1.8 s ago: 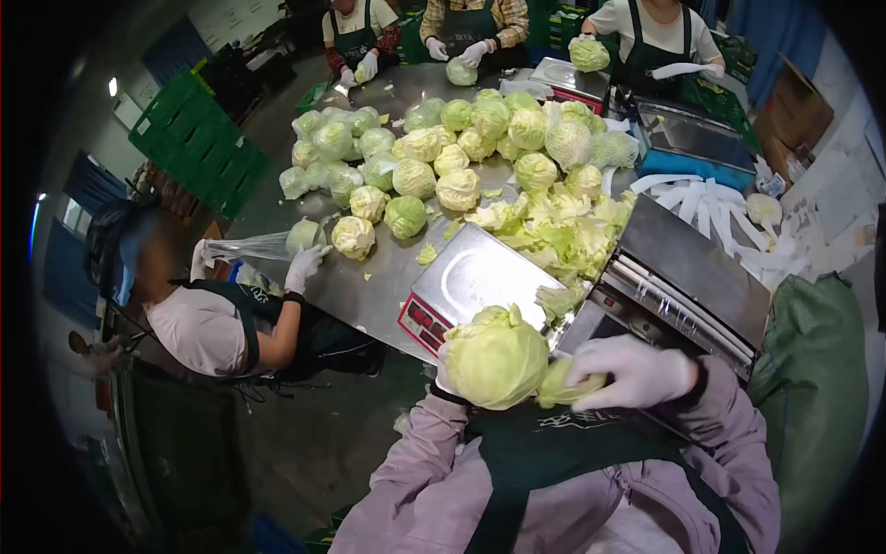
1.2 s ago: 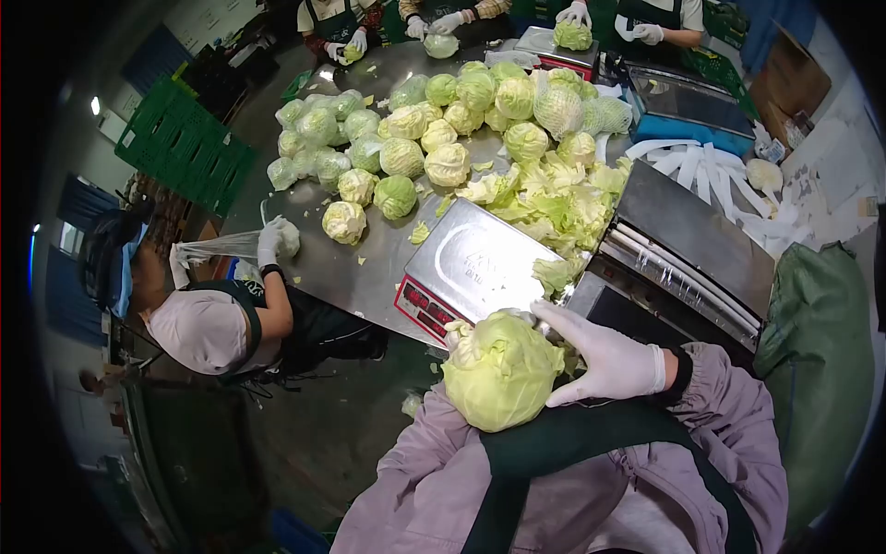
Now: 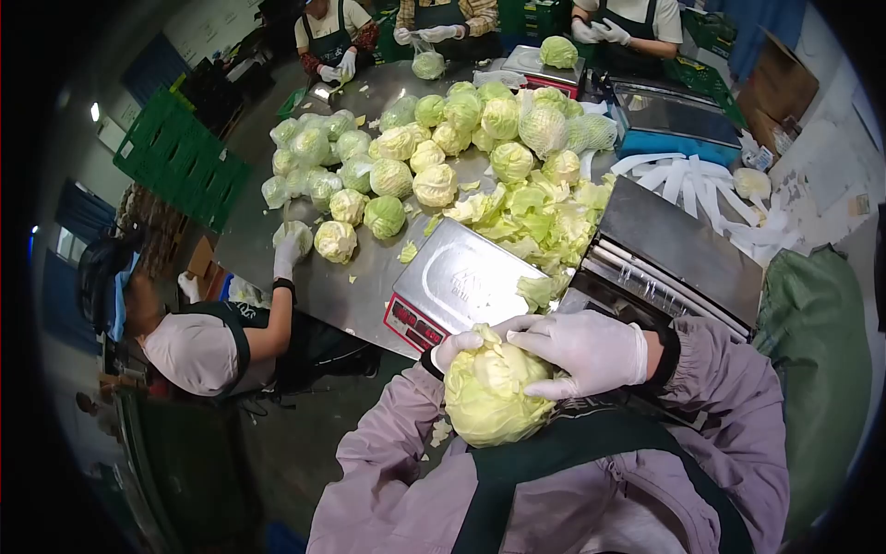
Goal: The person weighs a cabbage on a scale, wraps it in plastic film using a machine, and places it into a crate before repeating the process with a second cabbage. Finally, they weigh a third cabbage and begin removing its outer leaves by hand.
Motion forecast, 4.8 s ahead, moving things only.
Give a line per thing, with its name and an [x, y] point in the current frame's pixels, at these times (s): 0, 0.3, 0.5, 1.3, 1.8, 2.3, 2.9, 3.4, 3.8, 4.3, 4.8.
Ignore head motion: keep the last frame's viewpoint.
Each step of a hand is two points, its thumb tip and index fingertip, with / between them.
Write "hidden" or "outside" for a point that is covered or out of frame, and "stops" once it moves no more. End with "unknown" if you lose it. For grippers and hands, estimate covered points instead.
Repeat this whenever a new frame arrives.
pale green cabbage: [496, 389] [501, 392] [507, 396] [497, 389] [502, 385] [491, 389] [518, 389] [495, 393] [479, 387] [506, 364] [625, 299]
left hand: [483, 337]/[546, 327] [496, 337]/[538, 339] [502, 344]/[537, 347] [476, 336]/[549, 319] [474, 345]/[545, 328] [469, 333]/[517, 323] [525, 317]/[550, 326] [475, 344]/[520, 355] [447, 350]/[489, 352] [474, 330]/[511, 335] [542, 378]/[544, 345]
right hand: [531, 391]/[518, 336] [536, 383]/[524, 345] [542, 365]/[534, 342] [551, 340]/[520, 329] [588, 357]/[586, 349] [534, 350]/[509, 317] [547, 341]/[532, 327] [544, 265]/[539, 239] [519, 325]/[518, 316] [528, 370]/[519, 320] [677, 286]/[625, 267]

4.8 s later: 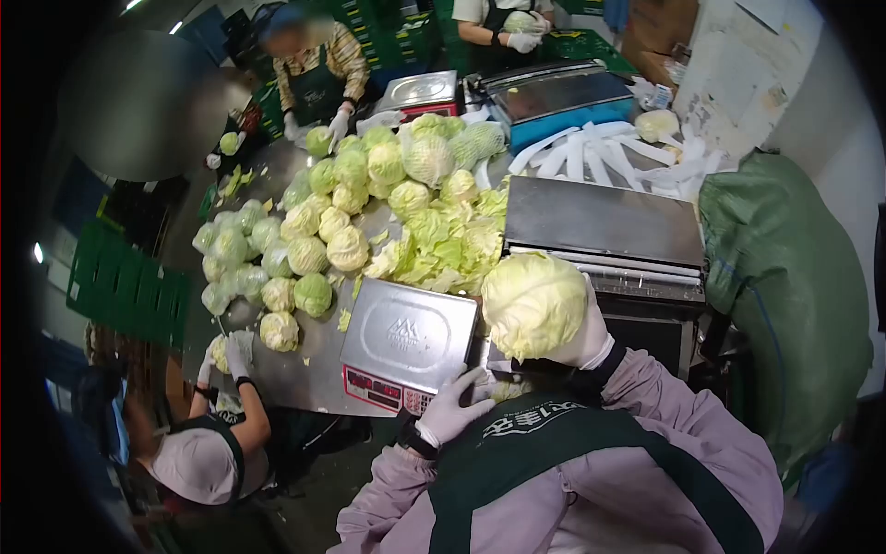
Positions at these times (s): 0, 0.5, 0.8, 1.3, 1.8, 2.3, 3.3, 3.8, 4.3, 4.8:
pale green cabbage: [533, 305] [490, 317] [470, 316] [473, 322] [475, 324] [486, 335] [480, 359] [483, 368] [487, 369] [486, 376]
small torn cabbage leaf: hidden hidden hidden hidden hidden hidden [532, 254] [462, 310] stops
left hand: [489, 402]/[481, 369] [461, 347]/[458, 291] [419, 328]/[468, 301] [422, 328]/[478, 304] [427, 332]/[480, 309] [437, 335]/[488, 316] [433, 366]/[476, 336] [444, 365]/[477, 341] [451, 369]/[479, 346] [456, 381]/[481, 350]
right hand: [583, 273]/[524, 273] [560, 307]/[504, 343] [544, 338]/[533, 335] [510, 341]/[507, 316] [509, 332]/[508, 325] [521, 295]/[524, 292] [521, 237]/[513, 227] [476, 369]/[472, 356] [480, 353]/[481, 343] [502, 372]/[464, 303]

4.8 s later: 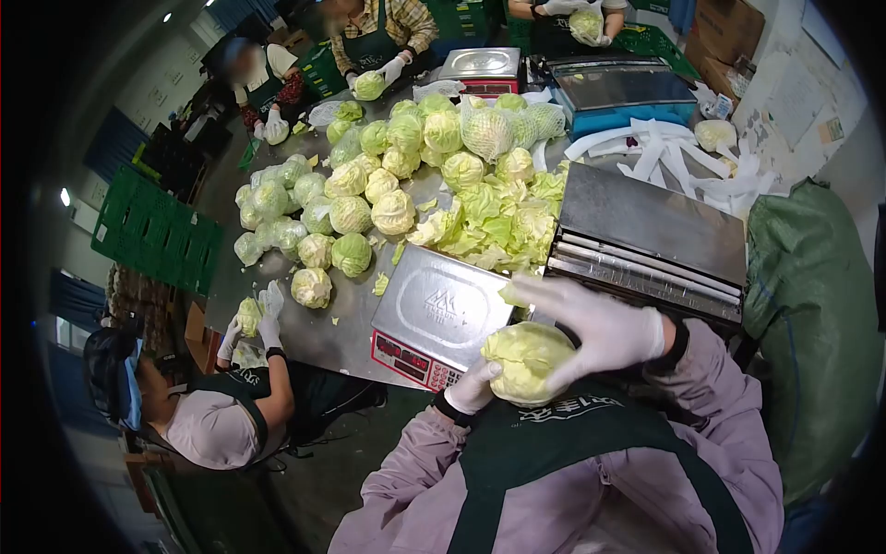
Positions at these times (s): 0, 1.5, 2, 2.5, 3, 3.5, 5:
pale green cabbage: [527, 364] [535, 386] [551, 388] [545, 380] [542, 381] [539, 382] [535, 389]
left hand: [499, 366]/[524, 336] [520, 404]/[535, 332] [545, 393]/[562, 338] [539, 381]/[557, 332] [534, 383]/[550, 333] [517, 393]/[540, 331] [511, 323]/[527, 330]
right hand: [553, 366]/[525, 289] [557, 404]/[528, 354] [569, 376]/[556, 369] [620, 319]/[607, 304] [583, 354]/[571, 351] [569, 357]/[545, 312] [558, 348]/[557, 338]

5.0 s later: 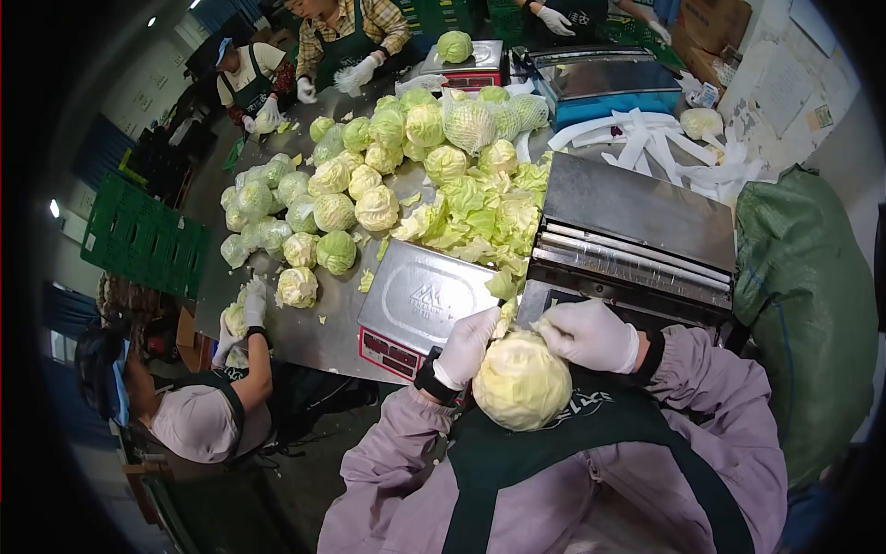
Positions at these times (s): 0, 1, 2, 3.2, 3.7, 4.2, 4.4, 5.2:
pale green cabbage: [522, 381] [521, 385] [509, 357] [501, 366] [499, 360] [499, 364] [486, 366] [468, 377]
left hand: [495, 314]/[512, 321] [520, 372]/[524, 312] [497, 344]/[483, 318] [451, 337]/[498, 330] unknown
right hand: [543, 337]/[542, 328] [552, 360]/[534, 333] [535, 364]/[512, 304] [541, 359]/[538, 336] [541, 360]/[538, 340] [548, 343]/[552, 339] [563, 316]/[567, 315] [500, 369]/[495, 346]

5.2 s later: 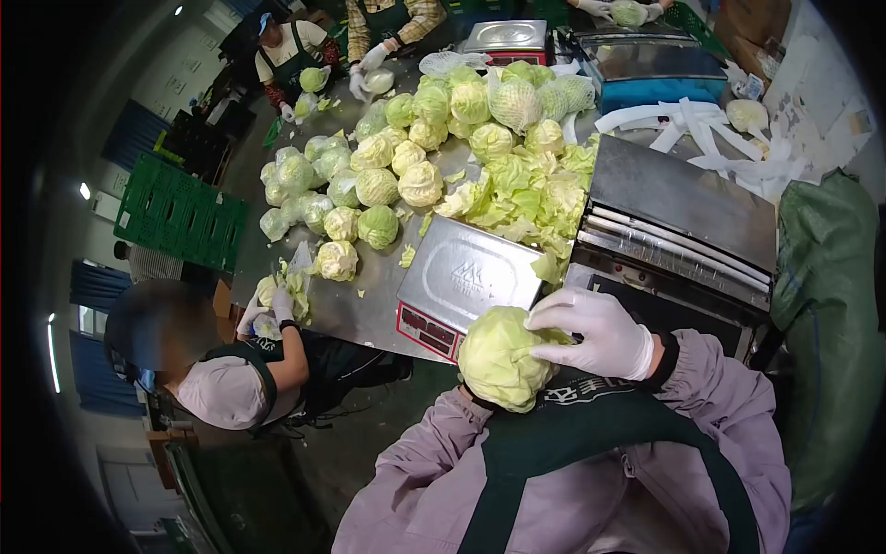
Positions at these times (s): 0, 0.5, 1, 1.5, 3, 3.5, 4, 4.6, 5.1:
pale green cabbage: [507, 359] [513, 353] [529, 369] [530, 368] [522, 376] [523, 378] [509, 371] [554, 366] [559, 370]
left hand: [530, 360]/[530, 321] [539, 358]/[540, 322] [559, 385]/[580, 362] [539, 372]/[564, 346] [508, 343]/[552, 319] [503, 347]/[554, 310] [486, 356]/[534, 278] [545, 369]/[554, 319] [559, 376]/[560, 322]
right hand: [540, 352]/[537, 328] [550, 330]/[548, 323] [561, 371]/[556, 365] [601, 335]/[601, 328] [562, 337]/[549, 327] [559, 294]/[552, 291] [524, 298]/[521, 274] [584, 335]/[574, 318] [589, 336]/[571, 322]

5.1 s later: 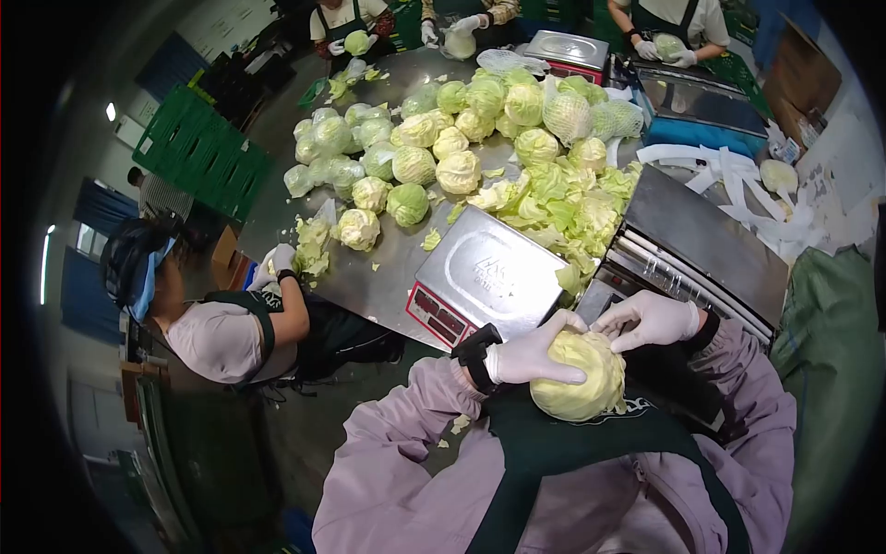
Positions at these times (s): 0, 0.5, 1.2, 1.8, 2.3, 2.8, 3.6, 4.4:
pale green cabbage: [577, 375] [576, 370] [573, 369] [550, 362] [533, 355] [519, 345] [489, 320] [504, 296]
left hand: [579, 380]/[586, 329] [579, 367]/[578, 327] [561, 375]/[571, 325] [519, 359]/[539, 311] [494, 337]/[535, 323] [492, 321]/[529, 311] [521, 324]/[514, 296] [470, 282]/[506, 270]
right hand: [612, 348]/[595, 332] [608, 338]/[588, 326] [593, 308]/[587, 319] [580, 375]/[555, 333] [622, 259]/[615, 235] [555, 329]/[551, 307] [568, 340]/[562, 329] [555, 259]/[571, 230]

